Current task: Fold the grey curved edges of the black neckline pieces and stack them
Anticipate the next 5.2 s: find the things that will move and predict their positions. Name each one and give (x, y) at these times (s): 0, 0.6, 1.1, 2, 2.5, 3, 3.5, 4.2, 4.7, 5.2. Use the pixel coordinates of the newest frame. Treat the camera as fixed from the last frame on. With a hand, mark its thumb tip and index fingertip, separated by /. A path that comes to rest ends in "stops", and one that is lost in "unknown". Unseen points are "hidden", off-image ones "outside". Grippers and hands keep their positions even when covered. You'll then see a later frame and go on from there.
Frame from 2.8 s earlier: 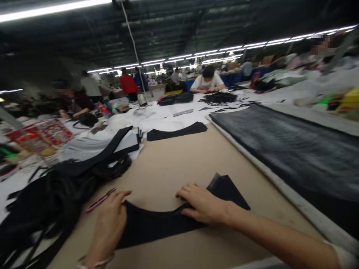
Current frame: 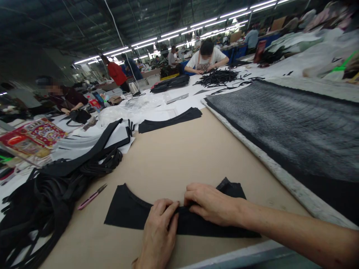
black neckline piece with grey curved edge: (183, 222) (189, 224) (189, 224) (188, 228) (195, 235) (198, 236) (203, 235) (163, 221) (169, 225) (169, 224)
left hand: (174, 213)/(181, 204) (179, 224)/(189, 204) (178, 225)/(190, 207) (178, 222)/(195, 210) (189, 232)/(202, 212) (190, 229)/(206, 212) (200, 224)/(210, 209) (204, 223)/(214, 209) (212, 211)/(223, 212) (216, 226)/(225, 211)
right hand: (194, 208)/(188, 210) (201, 207)/(197, 211) (206, 205)/(203, 211) (209, 215)/(207, 219) (211, 216)/(210, 219) (218, 214)/(217, 219) (219, 215)/(217, 217) (228, 213)/(219, 208) (228, 211)/(224, 211) (234, 212)/(230, 214)

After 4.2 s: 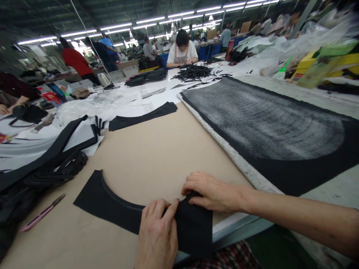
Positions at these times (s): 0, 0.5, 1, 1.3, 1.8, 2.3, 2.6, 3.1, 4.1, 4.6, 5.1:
black neckline piece with grey curved edge: (137, 220) (147, 222) (151, 220) (151, 220) (152, 220) (154, 220) (151, 220) (152, 220) (120, 228) (143, 203) (141, 159)
left hand: (171, 215)/(180, 200) (178, 203)/(188, 202) (181, 216)/(190, 200) (182, 217)/(191, 199) (183, 216)/(193, 197) (182, 216)/(196, 196) (183, 216)/(196, 195) (184, 216)/(196, 197) (163, 212)/(173, 201) (137, 195)/(143, 181) (123, 175)/(128, 173)
right hand: (192, 202)/(185, 198) (193, 199)/(189, 201) (197, 200)/(194, 202) (198, 199)/(196, 202) (205, 197)/(199, 200) (209, 197)/(200, 198) (216, 190)/(202, 189) (211, 204)/(198, 195) unknown

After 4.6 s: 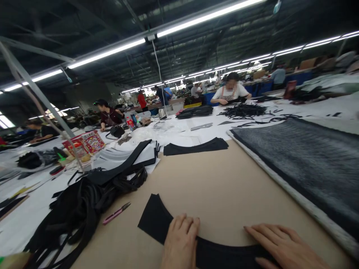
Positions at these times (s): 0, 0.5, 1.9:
black neckline piece with grey curved edge: (216, 257) (208, 216) (203, 148)
left hand: (194, 238)/(200, 223) (180, 206)/(183, 205) (310, 226)/(338, 229)

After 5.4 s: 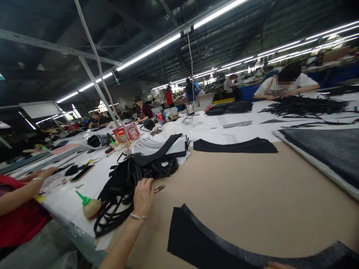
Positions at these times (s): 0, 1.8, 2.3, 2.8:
narrow black fabric strip: hidden hidden (184, 169) (197, 173)
left hand: (153, 184)/(155, 181) (189, 181)/(189, 178) (196, 184)/(192, 177) (206, 178)/(202, 174)

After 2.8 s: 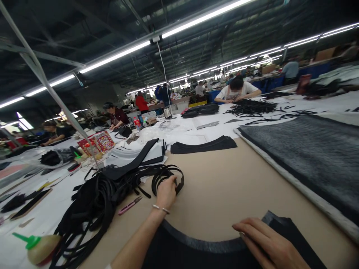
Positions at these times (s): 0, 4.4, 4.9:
narrow black fabric strip: (172, 178) outside outside
left hand: (180, 181)/(177, 178) (219, 242)/(222, 250) outside
right hand: (246, 238)/(233, 225) outside outside

